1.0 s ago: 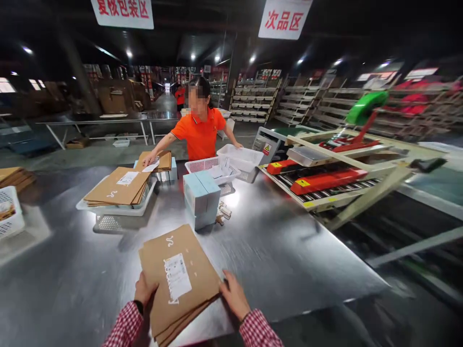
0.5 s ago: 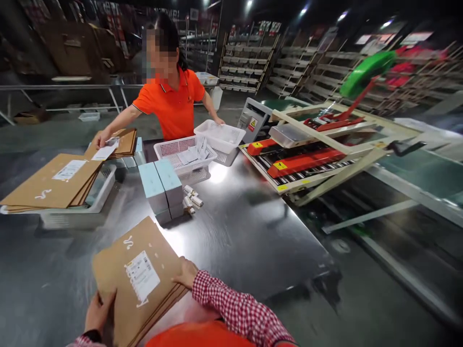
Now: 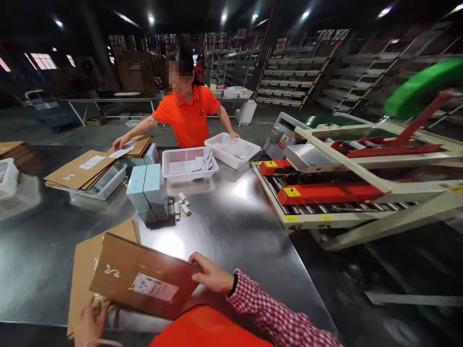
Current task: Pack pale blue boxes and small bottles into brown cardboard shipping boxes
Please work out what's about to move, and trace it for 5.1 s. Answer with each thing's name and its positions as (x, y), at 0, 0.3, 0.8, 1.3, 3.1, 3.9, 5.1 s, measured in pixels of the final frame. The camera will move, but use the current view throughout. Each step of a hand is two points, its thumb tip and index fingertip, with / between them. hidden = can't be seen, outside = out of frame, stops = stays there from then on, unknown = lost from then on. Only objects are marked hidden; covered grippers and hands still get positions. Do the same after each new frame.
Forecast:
brown cardboard shipping box: (147, 278) (204, 258) (202, 277) (194, 297) (188, 269) (186, 263) (171, 282)
pale blue box: (154, 186) (154, 186) (154, 186) (154, 186) (154, 186) (166, 185) (206, 258)
left hand: (105, 301)/(98, 298) (146, 274)/(138, 263) (166, 241)/(156, 230) (162, 308)/(174, 276) (154, 254)/(160, 246) (157, 252)/(164, 243) (162, 266)/(166, 250)
right hand: (191, 278)/(184, 266) (240, 277)/(226, 263) (230, 276)/(220, 268) (229, 286)/(215, 249) (195, 245)/(204, 250) (182, 188)/(180, 195) (213, 228)/(208, 228)

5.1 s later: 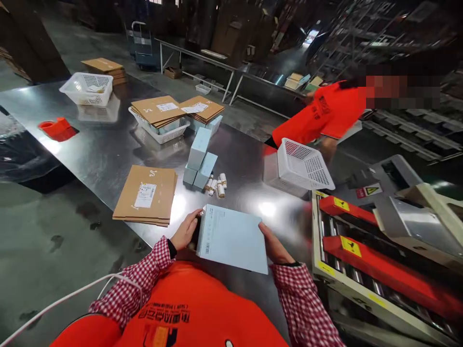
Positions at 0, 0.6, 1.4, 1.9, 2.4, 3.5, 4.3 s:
brown cardboard shipping box: (197, 234) (198, 232) (198, 231) (197, 230) (198, 235) (196, 238) (221, 235)
pale blue box: (233, 238) (234, 236) (235, 233) (235, 232) (229, 228) (229, 231) (217, 234)

